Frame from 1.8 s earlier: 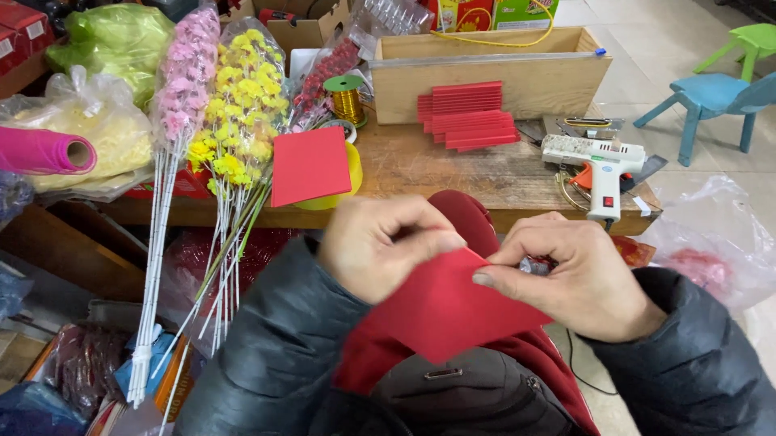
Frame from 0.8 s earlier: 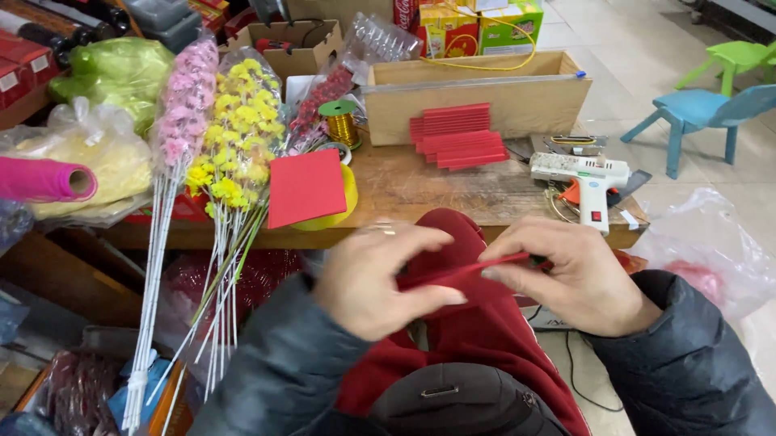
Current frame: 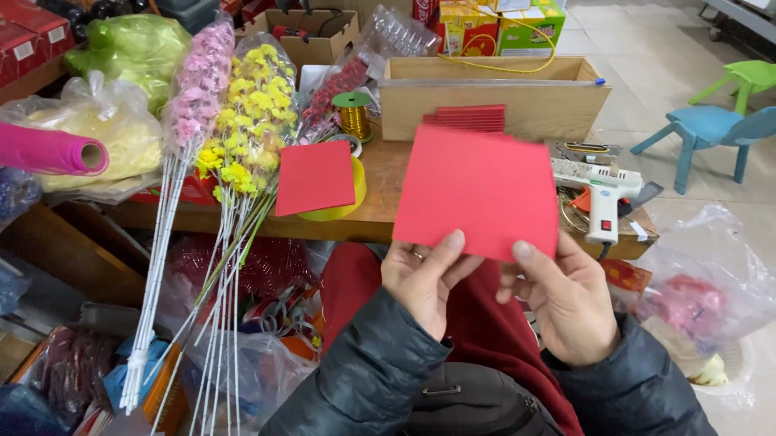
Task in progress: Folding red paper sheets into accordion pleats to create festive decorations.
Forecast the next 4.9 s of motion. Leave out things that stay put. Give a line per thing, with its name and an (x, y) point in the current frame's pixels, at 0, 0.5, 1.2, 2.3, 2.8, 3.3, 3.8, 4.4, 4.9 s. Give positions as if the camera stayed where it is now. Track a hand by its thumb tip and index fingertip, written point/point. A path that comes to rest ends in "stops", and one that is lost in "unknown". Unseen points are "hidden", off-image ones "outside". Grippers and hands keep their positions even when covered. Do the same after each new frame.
red paper sheet: (478, 194) (480, 177) (498, 342) (496, 322) (501, 320) (499, 323) (497, 331) (492, 323) (489, 324)
left hand: (456, 238)/(436, 212) (449, 259)/(449, 250) (439, 279)/(452, 259) (491, 264)/(497, 264) (494, 265)/(492, 274) (496, 265)/(494, 269) (496, 260)/(495, 271) (491, 259)/(476, 273) (491, 261)/(470, 282)
right hand: (521, 249)/(515, 226) (520, 260)/(512, 249) (525, 256)/(507, 224) (507, 258)/(507, 229) (512, 257)/(515, 248) (513, 257)/(514, 243) (512, 258)/(513, 244) (512, 260)/(509, 245) (521, 259)/(510, 246)

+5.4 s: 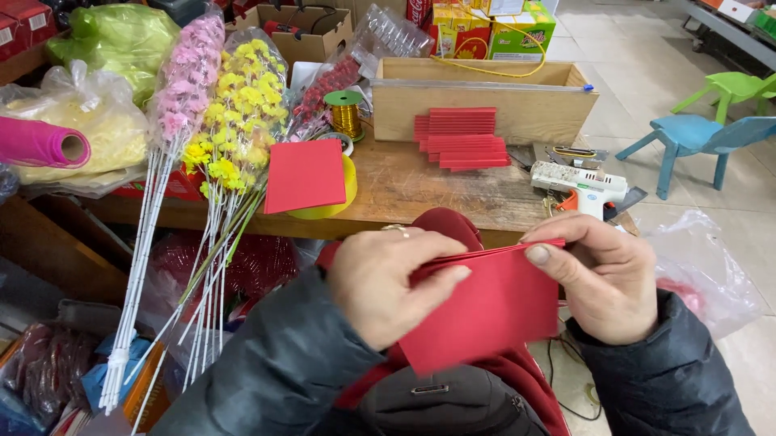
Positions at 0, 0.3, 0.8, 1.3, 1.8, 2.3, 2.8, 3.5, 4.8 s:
red paper sheet: (485, 305) (474, 282) (462, 271) (453, 294) (454, 286) (461, 299) (459, 305) (465, 296) (486, 288)
left hand: (464, 273)/(465, 252) (454, 272)/(459, 265) (433, 269)/(426, 235) (440, 255)/(445, 235) (438, 242)/(433, 221) (451, 243)/(450, 229) (451, 239)/(449, 238) (463, 264)/(455, 256) (484, 269)/(485, 262)
right hand: (533, 250)/(534, 241) (497, 280)/(491, 243) (503, 258)/(501, 245) (478, 265)/(466, 246) (473, 257)/(462, 235) (470, 254)/(462, 242) (467, 257)/(463, 248) (472, 278)/(468, 265) (503, 281)/(507, 254)

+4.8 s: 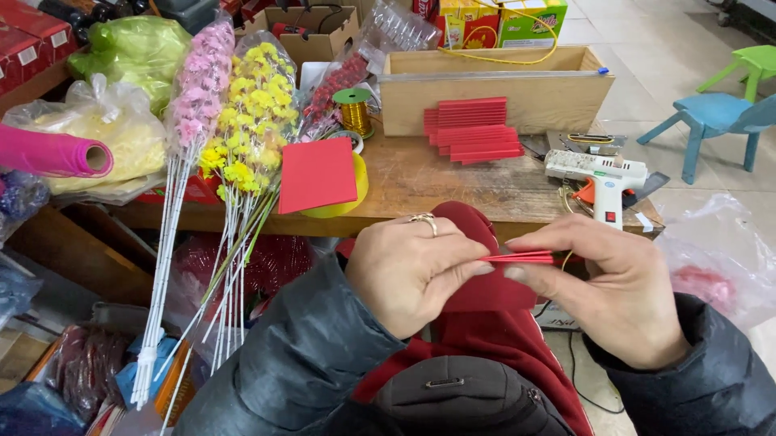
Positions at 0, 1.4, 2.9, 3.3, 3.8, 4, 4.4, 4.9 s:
red paper sheet: (491, 281) (474, 287) (460, 276) (465, 273) (462, 286) (457, 275) (472, 311) (490, 297)
left hand: (487, 262)/(489, 255) (509, 268)/(500, 242) (459, 276)/(458, 267) (457, 281)/(451, 264) (440, 275)/(434, 263) (446, 285)/(431, 258) (444, 307)/(454, 286) unknown
right hand: (510, 274)/(513, 246) (507, 263)/(503, 254) (479, 270)/(468, 268) (486, 271)/(477, 264) (491, 277)/(488, 270) (493, 276)/(490, 267) (491, 299)/(493, 289) (520, 301)/(511, 285)

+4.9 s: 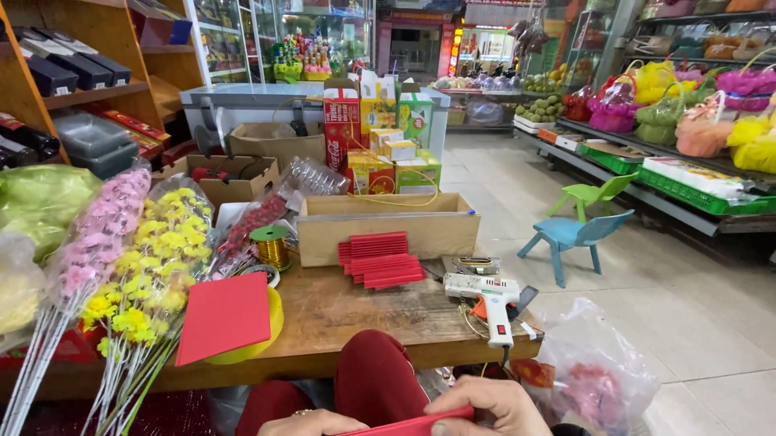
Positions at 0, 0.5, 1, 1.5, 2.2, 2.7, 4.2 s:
red paper sheet: (406, 426) outside outside outside (404, 433) (407, 435) (379, 435)
right hand: (432, 425)/(423, 410) (424, 424)/(418, 415) (439, 406)/(433, 404) (438, 410)/(428, 395) (434, 433)/(444, 395) outside/(459, 395) outside/(426, 409)

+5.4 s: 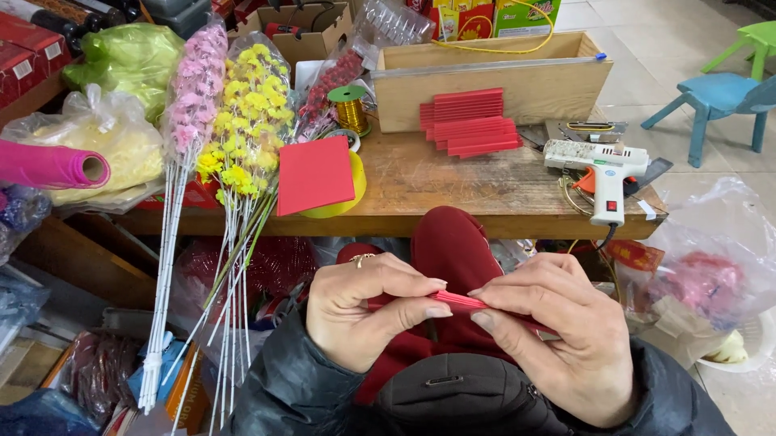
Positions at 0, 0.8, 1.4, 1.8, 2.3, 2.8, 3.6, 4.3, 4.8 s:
red paper sheet: (458, 303) (466, 308) (472, 309) (472, 312) (467, 309) (463, 305) (468, 315) (512, 312) (521, 326)
left hand: (445, 312)/(439, 292) (466, 322)/(459, 300) (473, 327)/(453, 316) (476, 327)/(456, 318) (461, 306)/(441, 298) (481, 315)/(477, 299) (424, 316)/(417, 299) (503, 303)/(483, 302) (506, 319)/(499, 320)
right hand: (478, 317)/(477, 299) (480, 320)/(470, 304) (485, 318)/(472, 306) (486, 319)/(470, 304) (481, 315)/(480, 287) (469, 319)/(481, 312) (520, 331)/(531, 320) (516, 323)/(524, 301) (511, 340)/(520, 324)

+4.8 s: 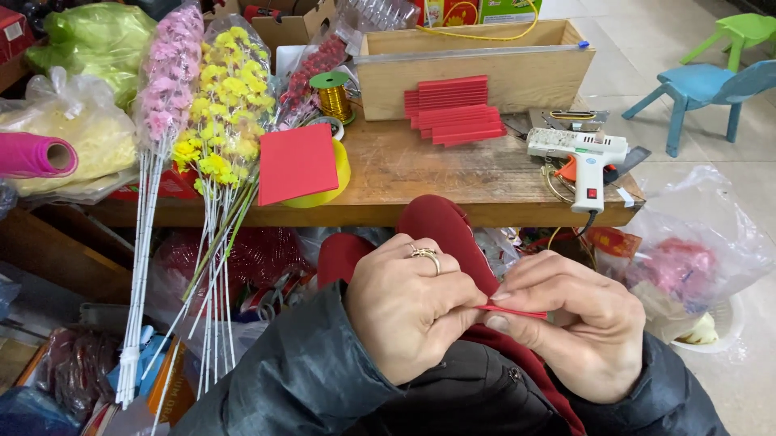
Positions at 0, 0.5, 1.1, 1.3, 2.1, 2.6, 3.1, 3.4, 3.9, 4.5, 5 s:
red paper sheet: (500, 311) (482, 300) (472, 251) (404, 166) (444, 203) (450, 200) (449, 202) (450, 209) (442, 215) (449, 218) (446, 237)
left hand: (485, 305)/(478, 306) (473, 291)/(462, 288) (428, 251)/(426, 245) (366, 209)/(355, 207) (456, 265)/(454, 256) (403, 261)/(365, 251) (430, 283)/(425, 268) (432, 283)/(426, 265) (421, 278)/(417, 261) (417, 288)/(406, 260) (411, 285)/(405, 261)
right hand: (490, 325)/(499, 309) (561, 268)/(526, 257) (505, 245)/(533, 179) (533, 241)/(571, 206) (491, 270)/(518, 245) (510, 269)/(537, 249) (506, 277)/(517, 255) (500, 285)/(505, 247) (499, 285)/(502, 247) (512, 280)/(523, 264) (501, 282)/(514, 267)

